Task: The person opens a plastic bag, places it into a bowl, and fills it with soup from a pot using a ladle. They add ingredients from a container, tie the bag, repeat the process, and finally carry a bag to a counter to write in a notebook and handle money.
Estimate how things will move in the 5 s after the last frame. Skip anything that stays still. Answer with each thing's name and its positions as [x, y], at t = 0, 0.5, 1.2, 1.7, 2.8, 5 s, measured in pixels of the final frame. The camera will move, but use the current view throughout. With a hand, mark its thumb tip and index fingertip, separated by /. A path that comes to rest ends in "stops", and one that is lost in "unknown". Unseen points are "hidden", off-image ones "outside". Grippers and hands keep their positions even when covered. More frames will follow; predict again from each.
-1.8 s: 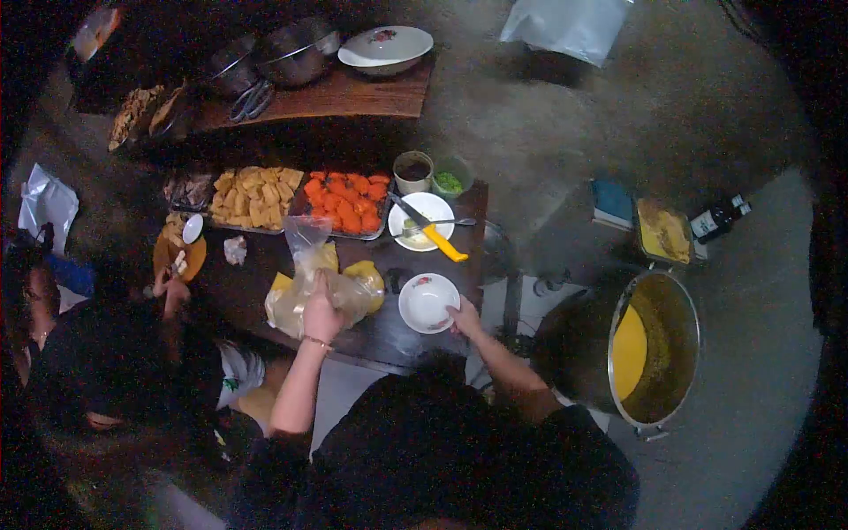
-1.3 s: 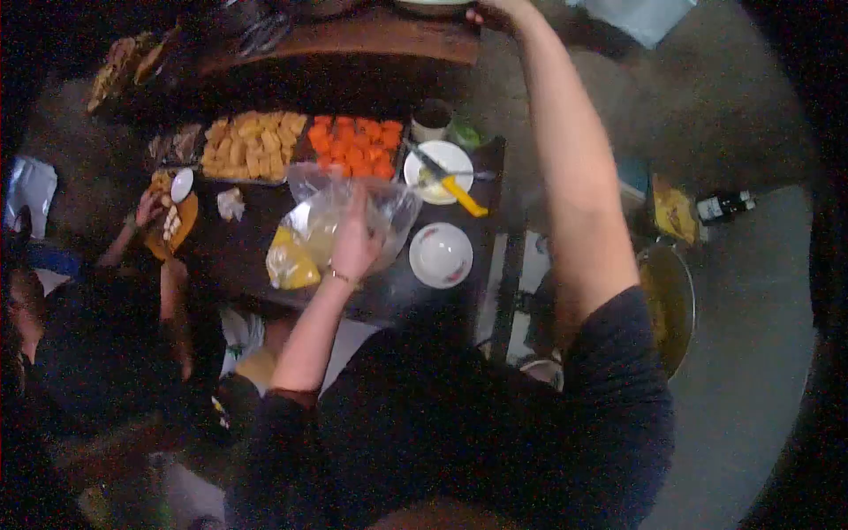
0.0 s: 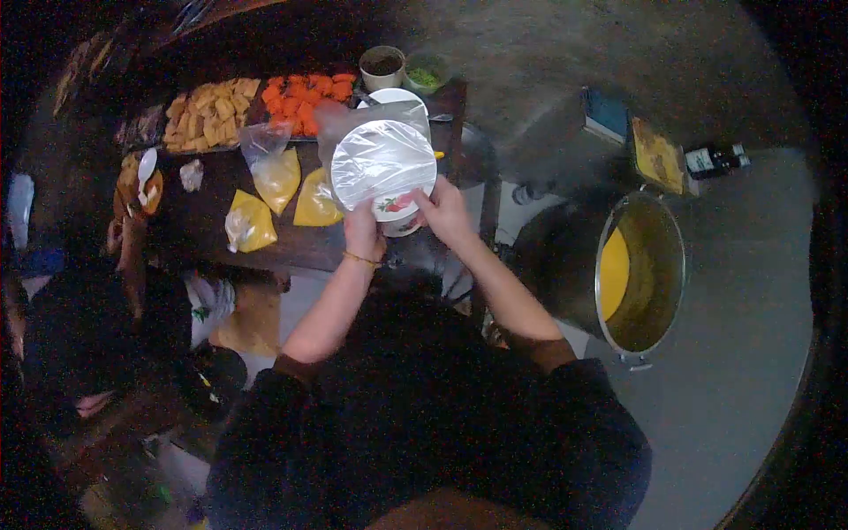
white floral bowl: [384, 170] [430, 136] [543, 158] [527, 162] [582, 165] [659, 186]
clear plastic soup bag: [376, 154] [443, 119] [552, 159] [548, 167] [599, 177] [656, 186]
long metal ladle: hidden hidden [662, 244] [660, 323] [670, 292] [683, 274]
left hand: [370, 188]/[370, 181] [415, 125]/[415, 124] [529, 139]/[529, 141] [544, 150]/[539, 149] [610, 158]/[602, 158] [654, 158]/[648, 176]
right hand: [420, 188]/[423, 182] [424, 180]/[424, 160] [647, 188]/[659, 186] [703, 347]/[700, 342] [650, 260]/[646, 263] [727, 309]/[715, 315]

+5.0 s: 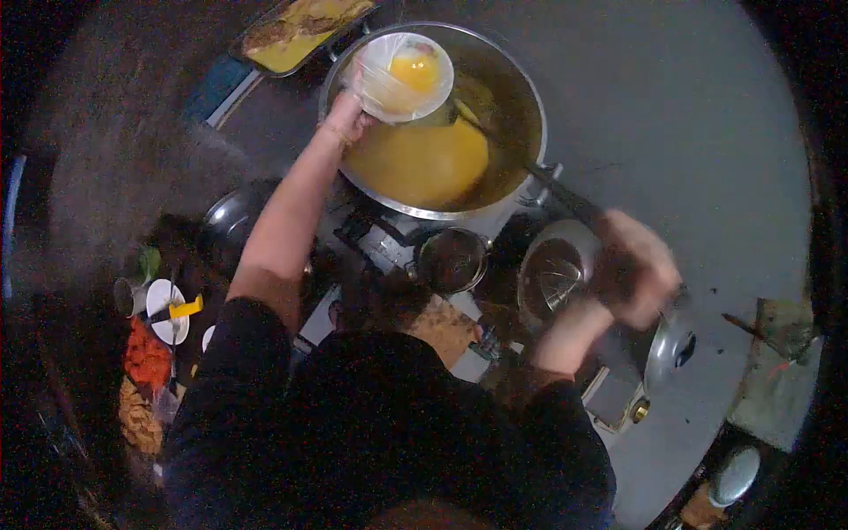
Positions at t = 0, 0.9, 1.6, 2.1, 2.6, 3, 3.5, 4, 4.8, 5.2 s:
white floral bowl: [403, 77] [391, 115] [367, 102] [380, 116] [406, 103] [238, 268] [174, 416] [160, 411] [142, 376] [145, 366]
clear plastic soup bag: [400, 79] [389, 118] [365, 104] [378, 117] [407, 105] [240, 271] [176, 417] [162, 411] [143, 377] [146, 366]
long metal ladle: [537, 172] [577, 184] [512, 180] [580, 165] [595, 154] [450, 182] [369, 170] [306, 164] stops
left hand: [357, 64]/[382, 76] [353, 97]/[366, 105] [328, 80]/[350, 97] [344, 96]/[359, 111] [355, 94]/[382, 89] [197, 284]/[217, 259] [165, 433]/[166, 417] [153, 429]/[155, 414] [136, 397]/[140, 385] [133, 381]/[139, 371]
right hand: [640, 235]/[624, 255] [712, 408]/[688, 403] [602, 179]/[590, 193] [717, 335]/[692, 339] [725, 333]/[705, 334] [463, 127]/[462, 121] [131, 275]/[140, 253] [131, 314]/[132, 303] [124, 305]/[121, 303] [113, 338]/[108, 336]

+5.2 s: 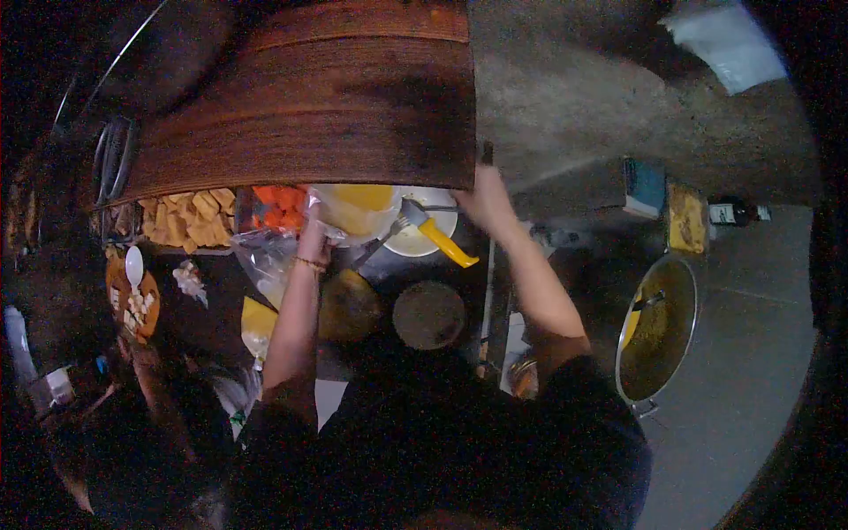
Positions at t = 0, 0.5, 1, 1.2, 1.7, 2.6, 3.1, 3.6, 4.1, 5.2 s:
white floral bowl: [355, 208] [369, 210] [372, 206] [379, 199] [382, 252] [382, 367] [372, 362] stops
clear plastic soup bag: [354, 209] [368, 212] [370, 208] [377, 201] [380, 256] [385, 385] [367, 395] [366, 404] [366, 382] [370, 383]
left hand: [315, 195]/[330, 197] [327, 188]/[342, 191] [329, 185]/[342, 187] [337, 181]/[350, 180] [339, 233]/[353, 224] [351, 368]/[349, 362] [367, 394]/[347, 385] [361, 427]/[352, 416] [377, 364]/[370, 356] [352, 388]/[373, 379]
right hand: [447, 177]/[443, 166] [475, 166]/[472, 162] [497, 163]/[497, 163] [490, 190]/[488, 186] [446, 167]/[448, 159] [364, 390]/[372, 384] [349, 385]/[350, 380] [371, 401]/[346, 393] [367, 398]/[350, 392] [371, 394]/[379, 400]

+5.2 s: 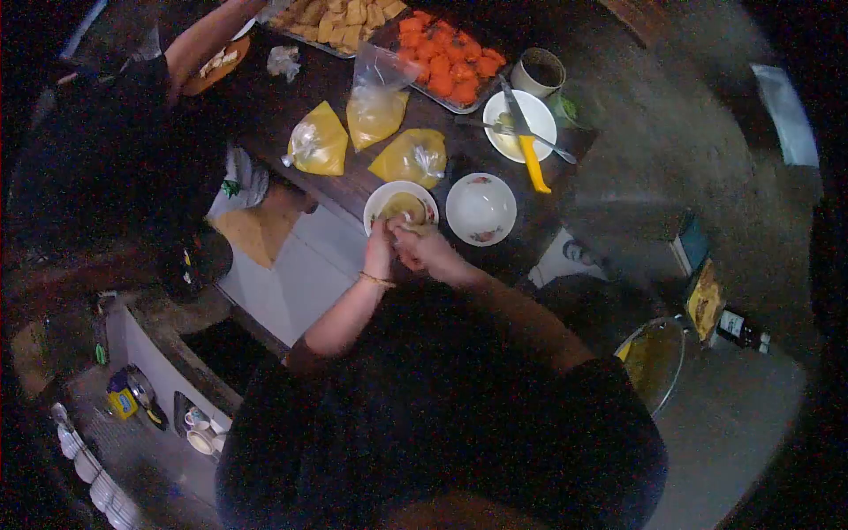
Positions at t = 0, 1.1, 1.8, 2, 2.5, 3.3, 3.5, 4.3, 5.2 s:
white floral bowl: [481, 208] [481, 208] [481, 208] [481, 208] [481, 208] [486, 207] [564, 192] outside outside
white floral bowl: [400, 215] [400, 215] [400, 215] [400, 215] [400, 215] [400, 215] [400, 215] [453, 230] [481, 243]
clear plastic soup bag: [403, 215] [345, 153] [359, 167] [355, 170] [345, 154] [331, 138] [321, 136] [319, 145] [319, 145]
tied bag of yellow soup: [317, 142] [317, 142] [317, 142] [317, 142] [317, 142] [342, 88] [327, 95] stops
left hand: [380, 211]/[405, 217] [304, 117]/[327, 119] [361, 164]/[344, 137] [346, 178]/[333, 155] [324, 144]/[326, 143] [334, 78]/[331, 81] [353, 127]/[340, 108] [426, 221]/[427, 208] [676, 154]/[671, 120]
right hand: [400, 220]/[399, 238] [350, 146]/[348, 133] [489, 209]/[495, 205] [454, 193]/[460, 187] [338, 158]/[336, 141] [513, 212]/[517, 207] [599, 186]/[596, 169] unknown

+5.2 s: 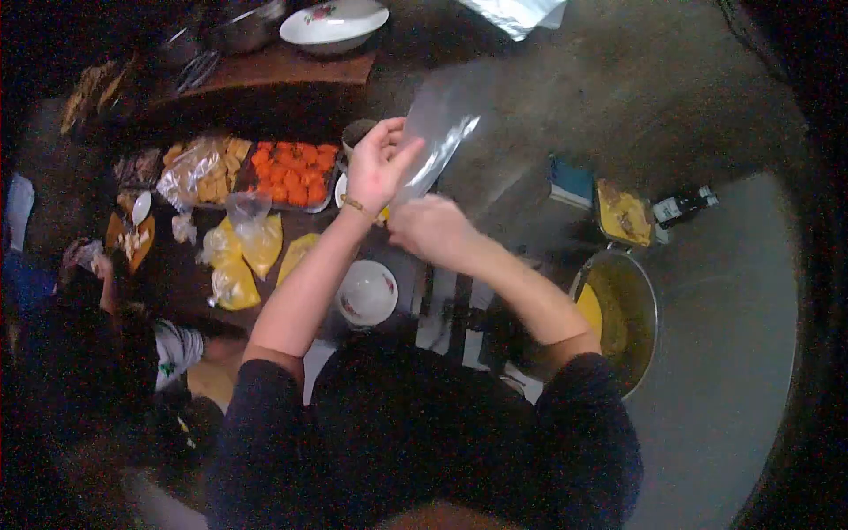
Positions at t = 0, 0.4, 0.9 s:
empty clear plastic bag: [437, 132] [389, 259] [373, 299]
left hand: [421, 141]/[410, 120] [363, 247]/[364, 235] [320, 286]/[332, 274]
right hand: [399, 236]/[403, 226] [394, 198]/[387, 197] [344, 257]/[351, 254]

